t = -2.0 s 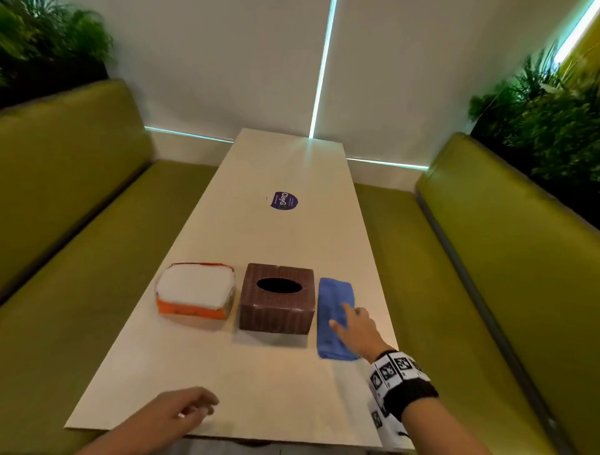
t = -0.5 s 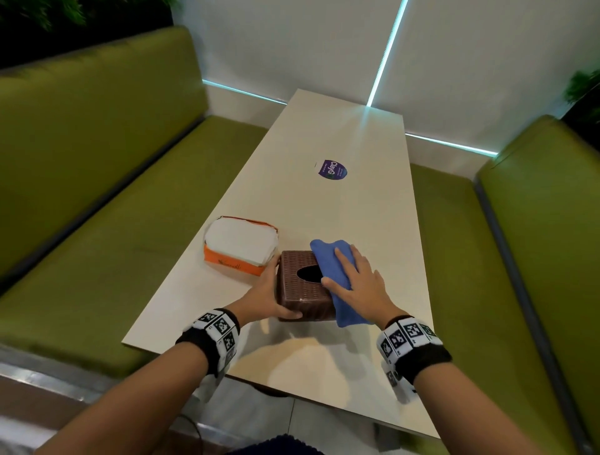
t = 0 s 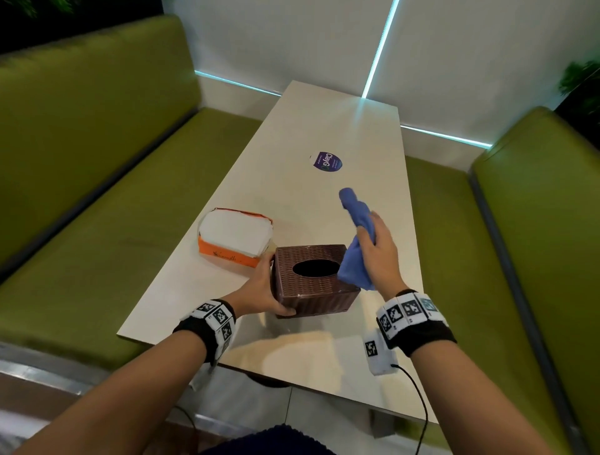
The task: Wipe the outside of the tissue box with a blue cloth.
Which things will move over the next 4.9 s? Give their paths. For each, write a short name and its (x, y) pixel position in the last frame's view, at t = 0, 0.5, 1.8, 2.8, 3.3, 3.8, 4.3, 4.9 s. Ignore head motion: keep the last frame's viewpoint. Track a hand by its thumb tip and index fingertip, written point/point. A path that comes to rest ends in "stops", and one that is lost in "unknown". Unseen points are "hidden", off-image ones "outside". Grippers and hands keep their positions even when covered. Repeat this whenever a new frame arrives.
blue cloth: (356, 242) (289, 255) (338, 252) (305, 257) (318, 256) (328, 255) (298, 248) (317, 261)
right hand: (361, 228)/(362, 213) (301, 266)/(299, 244) (333, 245)/(347, 232) (300, 286)/(309, 258) (317, 286)/(321, 272) (328, 285)/(335, 280) (309, 252)/(309, 233) (312, 281)/(316, 258)

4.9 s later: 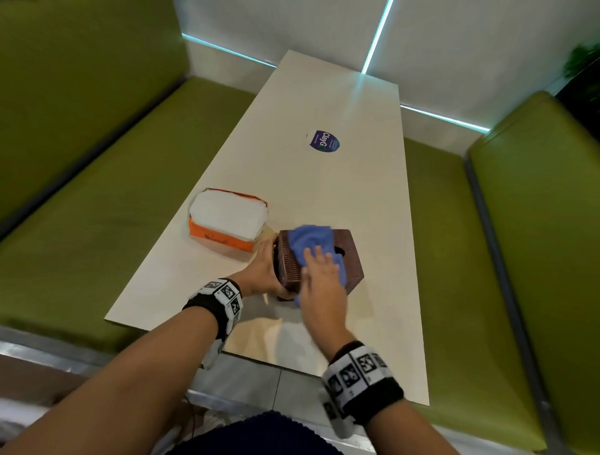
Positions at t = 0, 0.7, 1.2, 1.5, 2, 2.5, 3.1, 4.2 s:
blue cloth: (314, 248) (269, 241) (283, 238) (340, 240) (377, 282) (385, 225) (303, 240) (328, 246)
brown woven tissue box: (319, 264) (323, 263) (324, 263) (316, 265) (327, 253) (325, 261) (328, 267) (313, 264)
left hand: (297, 290)/(279, 234) (294, 284)/(282, 253) (299, 289)/(279, 243) (299, 298)/(287, 235) (305, 288)/(289, 226) (303, 290)/(292, 236) (305, 291)/(297, 241) (302, 293)/(296, 236)
right hand: (308, 268)/(313, 244) (280, 254)/(271, 231) (289, 262)/(288, 232) (353, 242)/(351, 229) (376, 256)/(366, 255) (393, 212)/(392, 211) (310, 234)/(312, 219) (322, 244)/(333, 223)

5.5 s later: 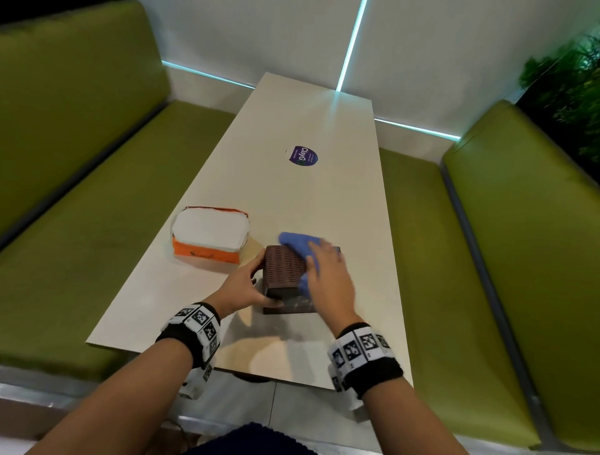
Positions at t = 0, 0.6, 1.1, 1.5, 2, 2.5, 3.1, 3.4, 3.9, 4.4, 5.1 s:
blue cloth: (302, 250) (324, 250) (360, 313) (348, 321) (367, 266) (291, 235) (288, 241) (287, 238) (282, 251) (297, 247) (342, 337)
brown woven tissue box: (295, 274) (298, 276) (289, 262) (319, 267) (309, 272) (325, 273) (319, 275) (324, 272) (326, 271) (314, 273) (320, 263)
dark brown tissue box base lid: (291, 301) (298, 301) (293, 280) (316, 280) (308, 297) (302, 300) (296, 304) (297, 303) (299, 301) (301, 299) (320, 272)
left hand: (283, 306)/(275, 248) (286, 306)/(281, 249) (273, 299)/(267, 259) (286, 300)/(275, 248) (295, 302)/(288, 250) (303, 302)/(289, 251) (303, 302)/(289, 252) (302, 300)/(288, 256) (306, 303)/(298, 270) (305, 306)/(287, 257) (310, 288)/(306, 266)
right hand: (311, 258)/(311, 241) (330, 257)/(331, 242) (366, 282)/(349, 287) (330, 292)/(329, 281) (349, 261)/(377, 228) (285, 254)/(287, 226) (303, 254)/(299, 232) (291, 259)/(292, 233) (290, 263)/(283, 244) (312, 256)/(309, 236) (342, 304)/(329, 287)

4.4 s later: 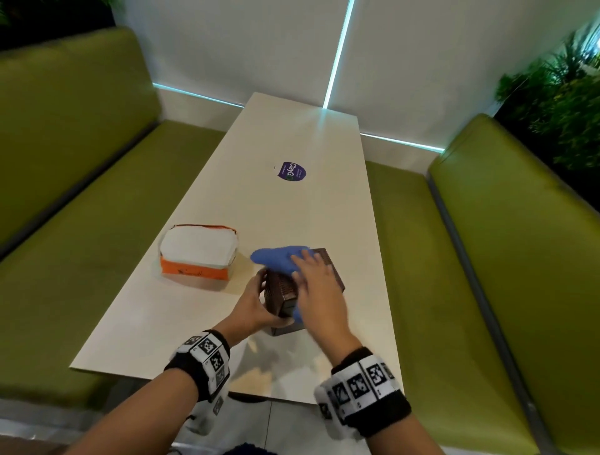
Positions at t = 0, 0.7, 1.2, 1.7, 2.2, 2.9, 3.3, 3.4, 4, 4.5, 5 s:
blue cloth: (283, 262) (329, 350) (356, 308) (302, 272) (316, 267) (357, 311) (325, 341) (336, 338) (340, 269) (312, 253) (308, 250)
brown woven tissue box: (302, 287) (306, 277) (305, 291) (292, 294) (295, 292) (291, 290) (307, 281) (309, 283) (298, 290) (295, 290) (291, 291)
dark brown tissue box base lid: (289, 314) (306, 286) (303, 312) (296, 320) (299, 317) (295, 307) (310, 291) (311, 295) (296, 317) (296, 317) (289, 319)
left hand: (293, 321)/(275, 271) (296, 302)/(293, 280) (280, 315)/(281, 266) (284, 324)/(273, 273) (288, 324)/(273, 272) (276, 321)/(262, 277) (287, 318)/(283, 283) (274, 316)/(266, 267) (290, 321)/(278, 268) (296, 320)/(278, 266) (296, 319)/(277, 267)
right hand: (298, 270)/(294, 250) (327, 317)/(315, 301) (329, 315)/(332, 282) (304, 274)/(309, 255) (325, 266)/(325, 254) (363, 292)/(357, 282) (318, 310)/(309, 299) (322, 309)/(317, 293) (335, 257)/(358, 229) (315, 260)/(313, 245) (300, 267)/(296, 246)

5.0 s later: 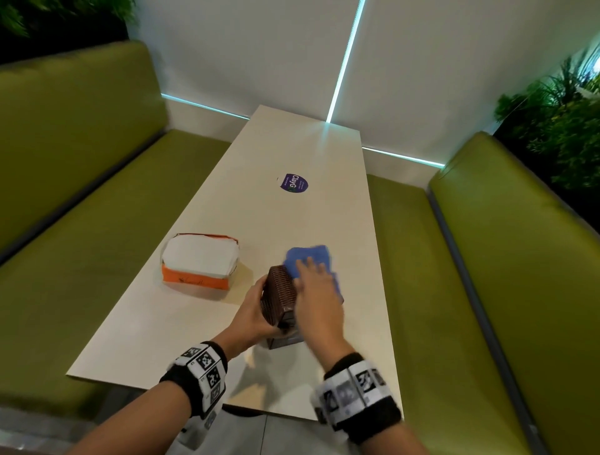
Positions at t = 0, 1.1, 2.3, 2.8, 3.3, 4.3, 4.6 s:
blue cloth: (309, 262) (322, 282) (351, 303) (338, 316) (315, 291) (289, 283) (317, 283)
brown woven tissue box: (291, 302) (283, 298) (305, 291) (288, 306) (290, 310) (292, 306) (292, 305)
dark brown tissue box base lid: (288, 331) (283, 298) (306, 282) (289, 295) (290, 303) (286, 299) (291, 297)
left hand: (295, 331)/(278, 278) (264, 302)/(281, 295) (275, 321)/(248, 252) (271, 338)/(253, 271) (274, 341)/(261, 278) stops
right hand: (301, 279)/(297, 258) (323, 265)/(313, 240) (344, 289)/(339, 276) (340, 291)/(337, 298) (316, 285)/(318, 272) (291, 276)/(285, 267) (320, 256)/(315, 260)

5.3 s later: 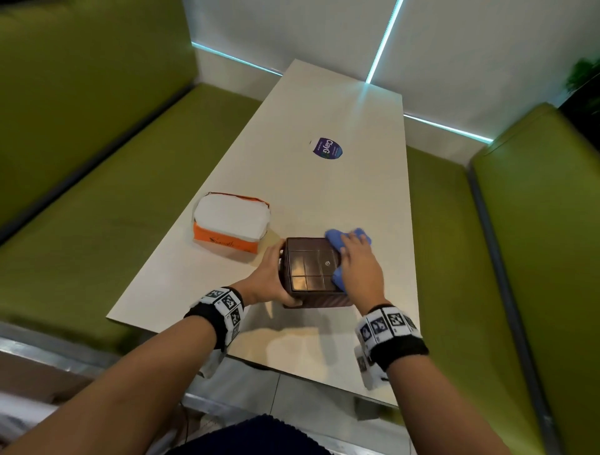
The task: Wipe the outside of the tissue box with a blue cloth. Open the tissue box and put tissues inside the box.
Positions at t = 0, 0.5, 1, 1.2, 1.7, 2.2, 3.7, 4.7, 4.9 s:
blue cloth: (340, 250) (344, 248) (346, 241) (325, 244) (377, 265) (379, 280) (384, 293) stops
dark brown tissue box base lid: (318, 265) (319, 265) (317, 263) (333, 264) (322, 262) (318, 261) (320, 257) (318, 343) (310, 341)
left hand: (303, 303)/(287, 242) (302, 303)/(285, 241) (301, 301)/(285, 241) (304, 299)/(283, 242) (298, 302)/(285, 239) (292, 301)/(285, 237) (290, 297)/(291, 235) (250, 296)/(255, 277) (244, 299)/(250, 282)
right hand: (345, 250)/(343, 232) (346, 249)/(347, 230) (342, 257)/(348, 230) (303, 278)/(314, 245) (384, 256)/(374, 262) (368, 283)/(361, 284) (334, 296)/(336, 228) (344, 314)/(335, 312) (336, 314)/(329, 310)

